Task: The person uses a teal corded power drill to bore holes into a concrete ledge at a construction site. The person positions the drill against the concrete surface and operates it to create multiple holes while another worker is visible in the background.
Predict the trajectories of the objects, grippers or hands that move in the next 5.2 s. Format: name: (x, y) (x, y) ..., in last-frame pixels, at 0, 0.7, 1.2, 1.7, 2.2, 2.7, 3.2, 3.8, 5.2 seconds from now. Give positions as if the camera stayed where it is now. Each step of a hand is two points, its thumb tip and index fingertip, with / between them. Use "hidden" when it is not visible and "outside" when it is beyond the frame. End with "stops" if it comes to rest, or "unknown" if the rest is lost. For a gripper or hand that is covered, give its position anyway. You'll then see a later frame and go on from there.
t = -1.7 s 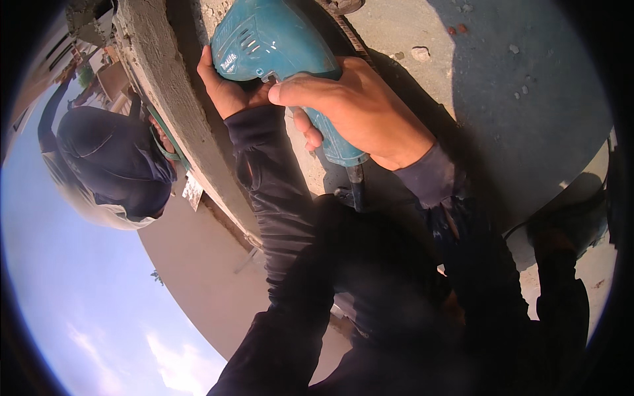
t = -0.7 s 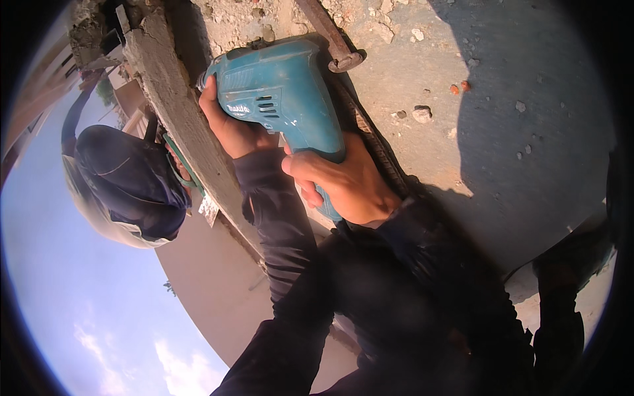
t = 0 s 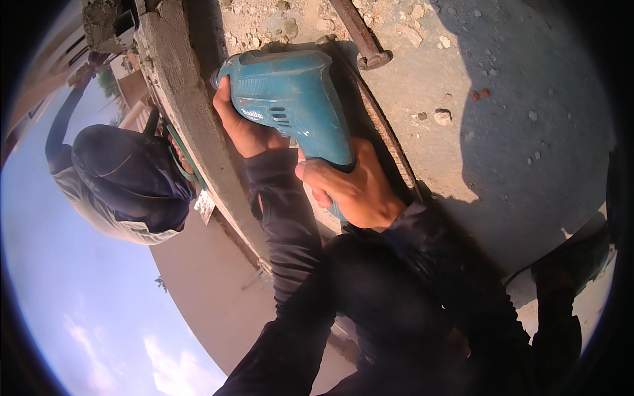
teal Makita power drill: (289, 95) (283, 66) (284, 81) (280, 91) (273, 99) (281, 97) (288, 75) (294, 49) (278, 79)
left hand: (218, 81)/(248, 60) (209, 67)/(239, 43) (214, 81)/(241, 56) (212, 90)/(240, 62) (208, 96)/(237, 67) (210, 91)/(239, 66) (215, 72)/(243, 50) (204, 46)/(238, 24) (210, 66)/(241, 46)
right hand: (303, 165)/(306, 167) (297, 140)/(302, 149) (302, 153)/(306, 158) (301, 161)/(307, 163) (300, 173)/(292, 158) (298, 172)/(297, 163) (309, 149)/(309, 159) (299, 135)/(300, 135) (288, 153)/(285, 143)

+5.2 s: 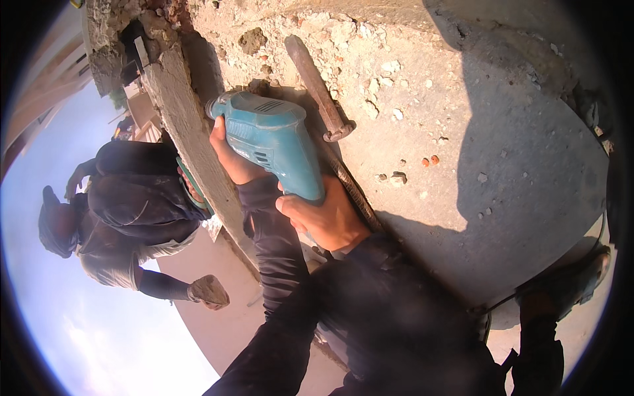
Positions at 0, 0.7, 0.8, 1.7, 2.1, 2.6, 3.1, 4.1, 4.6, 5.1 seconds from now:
teal Makita power drill: (271, 137) (268, 146) (270, 147) (264, 163) (271, 142) (265, 150) (266, 142) (260, 133) (265, 121) (256, 89)
left hand: (214, 124)/(239, 102) (206, 133)/(241, 104) (207, 135)/(241, 105) (204, 147)/(239, 112) (202, 132)/(237, 100) (198, 136)/(234, 103) (204, 129)/(231, 98) (201, 127)/(225, 99) (198, 115)/(223, 87) (190, 89)/(219, 61)
right hand: (280, 203)/(279, 193) (284, 215)/(284, 194) (285, 217)/(285, 194) (284, 230)/(289, 205) (285, 225)/(287, 201) (283, 234)/(284, 205) (289, 219)/(285, 202) (281, 214)/(281, 200) (279, 207)/(279, 194) (274, 178)/(270, 167)

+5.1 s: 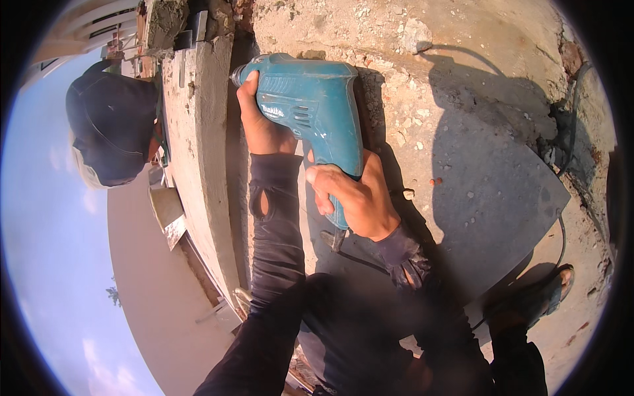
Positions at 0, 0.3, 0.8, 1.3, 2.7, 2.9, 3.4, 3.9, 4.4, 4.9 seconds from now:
teal Makita power drill: (313, 99) (321, 93) (331, 89) (338, 83) outside hidden hidden (131, 361) (191, 366) outside
white bucket of mortar: hidden hidden hidden hidden (275, 315) (272, 316) (248, 295) stops
left hand: (245, 77)/(276, 64) (251, 72)/(278, 60) (260, 59)/(290, 49) unknown
right hand: (317, 173)/(310, 165) (324, 166)/(316, 159) (330, 159)/(320, 154) (331, 156)/(322, 159) unknown

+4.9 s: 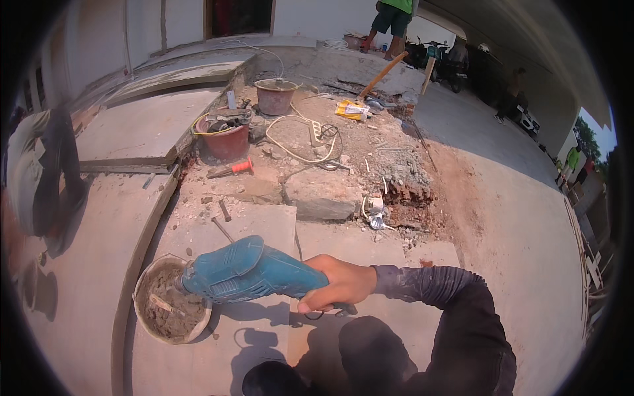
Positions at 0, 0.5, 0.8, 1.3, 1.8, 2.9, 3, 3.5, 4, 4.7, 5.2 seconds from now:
teal Makita power drill: (238, 271) (272, 229) (202, 361) outside outside outside outside (190, 382) (198, 381) outside outside
black power cord: (298, 246) (298, 246) (298, 246) (298, 246) (298, 246) (295, 347) (292, 331) (329, 293) (346, 282) (233, 387) (233, 387)
left hand: (215, 378)/(201, 389) (216, 394)/outside outside/(196, 378) (153, 385)/(165, 385) (154, 380)/(172, 375) (157, 382)/(176, 371) (159, 381)/(178, 371) (163, 371)/(177, 362) (168, 372)/(182, 363) (166, 384)/(176, 381) (160, 385)/(169, 385)
right hand: (305, 309)/(300, 300) (324, 277)/(290, 267) (254, 373)/(234, 370) outside outside (298, 321)/(298, 321) (300, 311)/(297, 315) (348, 245)/(344, 242) (361, 238)/(359, 236) (231, 378)/(232, 366) outside

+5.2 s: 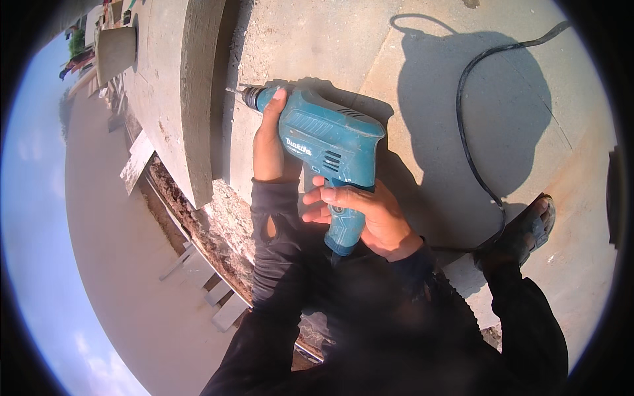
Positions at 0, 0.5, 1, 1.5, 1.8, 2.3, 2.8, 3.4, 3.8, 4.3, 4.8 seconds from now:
teal Makita power drill: (329, 137) (291, 140) (291, 142) (286, 128) (293, 122) (302, 111) (303, 99) (305, 96) (311, 98) (311, 87) (310, 88)
left hand: (273, 96)/(298, 94) (232, 116)/(258, 99) (236, 116)/(260, 101) (233, 103)/(256, 90) (237, 96)/(263, 85) (240, 83)/(265, 72) (241, 72)/(265, 63) (243, 69)/(269, 59) (248, 65)/(275, 56) (243, 54)/(273, 47) (244, 55)/(273, 48)
right hand: (323, 198)/(318, 186) (292, 198)/(284, 185) (290, 204)/(290, 198) (289, 194)/(288, 186) (294, 188)/(291, 182) (299, 179)/(295, 173) (300, 166)/(296, 163) (305, 164)/(297, 158) (309, 164)/(303, 163) (308, 162)/(301, 154) (305, 159)/(303, 152)

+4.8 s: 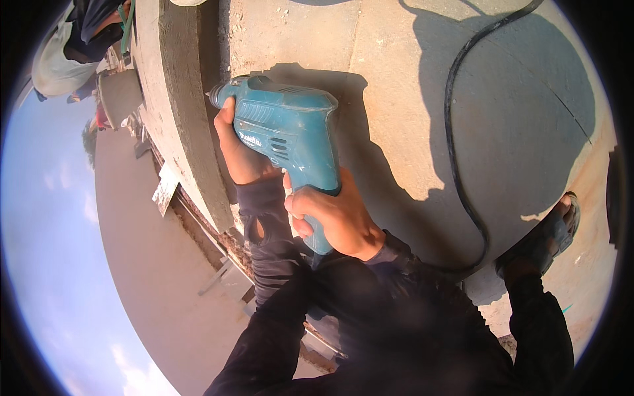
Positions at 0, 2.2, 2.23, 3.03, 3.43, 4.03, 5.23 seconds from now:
teal Makita power drill: (289, 124) (292, 84) (296, 89) (288, 62) (291, 43) (302, 63) (287, 63)
left hand: (223, 102)/(252, 86) (218, 69)/(252, 53) (221, 74)/(253, 58) (216, 50)/(253, 33) (217, 32)/(252, 19) (220, 41)/(259, 27) (206, 40)/(247, 23)
right hand: (289, 199)/(290, 190) (293, 164)/(292, 162) (295, 169)/(295, 167) (289, 144)/(288, 142) (295, 126)/(287, 125) (299, 144)/(294, 143) (289, 154)/(281, 145)

